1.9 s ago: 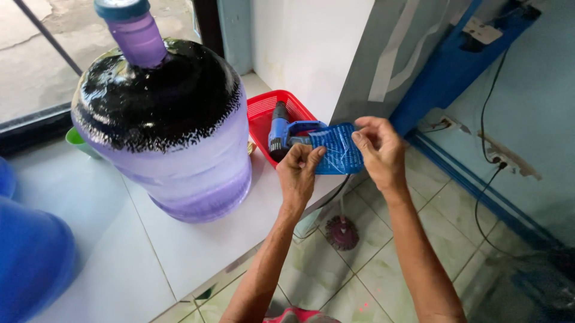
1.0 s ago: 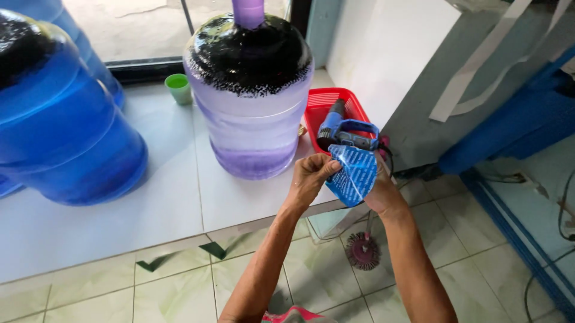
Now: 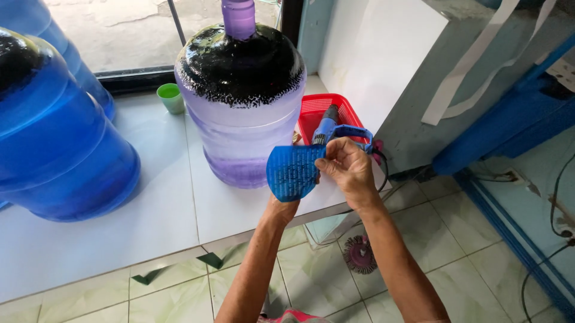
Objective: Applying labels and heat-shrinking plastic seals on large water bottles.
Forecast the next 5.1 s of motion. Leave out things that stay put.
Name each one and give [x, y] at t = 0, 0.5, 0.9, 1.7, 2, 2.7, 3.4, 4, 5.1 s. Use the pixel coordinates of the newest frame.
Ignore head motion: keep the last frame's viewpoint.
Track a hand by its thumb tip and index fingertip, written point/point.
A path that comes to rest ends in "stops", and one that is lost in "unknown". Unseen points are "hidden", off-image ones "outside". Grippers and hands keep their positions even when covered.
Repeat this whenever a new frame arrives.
blue printed plastic seal sleeve: [293, 171] [305, 168] [315, 166] outside outside outside stops
left hand: [304, 164]/[312, 164] [311, 173]/[312, 159] [304, 172]/[310, 161] outside outside outside outside/[212, 4] outside/[216, 6] outside
right hand: [318, 162]/[324, 152] [326, 155]/[328, 148] [320, 155]/[318, 136] outside outside outside outside outside outside

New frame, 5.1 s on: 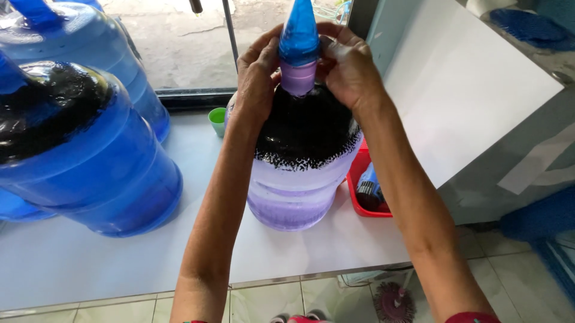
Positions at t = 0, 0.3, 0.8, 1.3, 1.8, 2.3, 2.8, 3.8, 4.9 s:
blue printed plastic seal sleeve: [299, 34] [296, 38] [297, 43] [297, 46] [296, 43] [288, 40] [300, 34] [293, 22] [302, 24]
left hand: [274, 41]/[285, 28] [282, 47]/[284, 25] [283, 58]/[281, 38] [283, 58]/[277, 26] [286, 56]/[281, 30] [305, 48]/[282, 21] [264, 50]/[280, 42] [286, 62]/[270, 25] [261, 41]/[279, 36]
right hand: [320, 39]/[316, 26] [319, 45]/[301, 27] [317, 61]/[309, 40] [313, 67]/[313, 46] [317, 64]/[319, 60] [305, 74]/[310, 76] [279, 53]/[296, 7] [295, 6]/[286, 13] [266, 49]/[285, 24]

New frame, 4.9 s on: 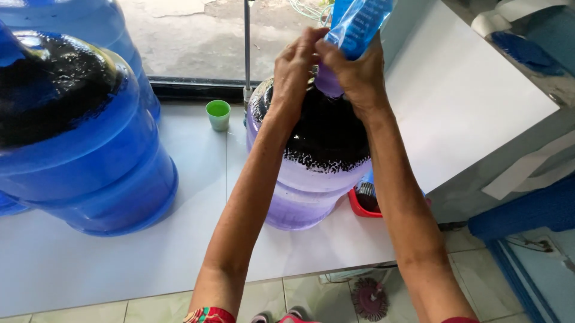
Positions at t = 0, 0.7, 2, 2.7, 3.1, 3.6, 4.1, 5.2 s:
blue printed plastic seal sleeve: [358, 23] [359, 25] [354, 25] [342, 33] [334, 38] [328, 42] [316, 34] [320, 44]
left hand: [310, 34]/[324, 31] [299, 30]/[317, 26] [316, 49]/[319, 26] [324, 53]/[327, 45] [315, 53]/[312, 46] [310, 51]/[308, 45] [291, 51]/[292, 34] [309, 60]/[309, 50]
right hand: [323, 44]/[340, 21] [336, 33]/[332, 31] [331, 66]/[338, 41] [328, 65]/[327, 56] [329, 66]/[331, 68] [313, 84]/[309, 83] [318, 59]/[315, 51] [329, 57]/[325, 67]

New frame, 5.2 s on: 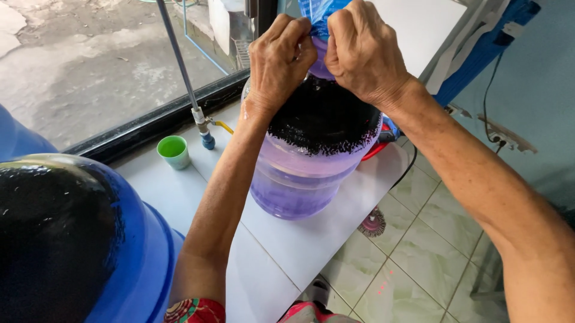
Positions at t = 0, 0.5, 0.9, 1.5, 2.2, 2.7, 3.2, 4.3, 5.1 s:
blue printed plastic seal sleeve: [321, 13] [331, 7] [328, 13] [327, 10] [324, 12] [326, 26] [320, 22] [312, 30] [330, 25]
left hand: [308, 37]/[308, 26] [306, 47]/[306, 40] [299, 20]/outside [312, 31]/[299, 2] [325, 39]/[310, 11] [328, 72]/[303, 29] [299, 39]/[290, 40] [303, 50]/[302, 61] [299, 41]/[292, 58]
right hand: [339, 24]/[341, 36] [345, 33]/[347, 42] [359, 27]/outside [332, 51]/[340, 14] [344, 48]/[348, 42] [340, 70]/[346, 70] [333, 27]/[328, 33] [316, 54]/[312, 64] [355, 40]/[338, 12]

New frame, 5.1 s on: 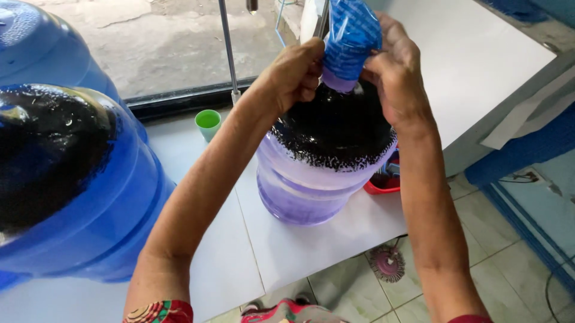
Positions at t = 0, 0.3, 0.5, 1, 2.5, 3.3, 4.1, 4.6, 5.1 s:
blue printed plastic seal sleeve: [351, 38] [356, 35] [357, 36] [353, 33] [339, 33] [343, 43] [343, 32] [339, 38] [335, 36]
left hand: [323, 48]/[311, 61] [318, 55]/[310, 69] [304, 46]/[307, 52] [319, 13]/outside [373, 37]/outside [364, 57]/[338, 35] [358, 59]/[347, 40] [351, 70]/[338, 43] [349, 70]/[326, 58]
right hand: [367, 56]/[357, 25] [334, 59]/[350, 40] [328, 67]/[351, 51] [326, 49]/[358, 10] [338, 64]/[333, 45] [365, 71]/[348, 32] [327, 80]/[335, 40] [291, 11]/outside [316, 15]/[315, 14]

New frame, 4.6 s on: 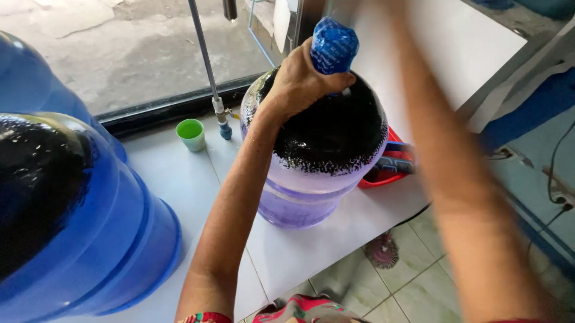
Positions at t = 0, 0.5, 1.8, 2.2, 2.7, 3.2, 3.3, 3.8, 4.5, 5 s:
purple water bottle with black top: [314, 148] [314, 148] [314, 148] [314, 148] [314, 148] [317, 146] [317, 141] [315, 130] [306, 124] [323, 119]
left hand: [349, 81]/[331, 53] [345, 81]/[318, 67] [329, 18]/[324, 20] [303, 5]/[319, 11] outside/[319, 12] [305, 88]/[303, 66] [304, 89]/[304, 66] [305, 90]/[293, 65] [301, 90]/[289, 63] [303, 86]/[299, 62]
right hand: [277, 20]/outside [309, 26]/[305, 24] [308, 80]/[310, 50] [347, 45]/[345, 12] [348, 43]/[346, 18] [346, 59]/[348, 15] [328, 67]/[341, 32] [313, 60]/[351, 31] [321, 113]/[344, 81] [336, 120]/[369, 84]

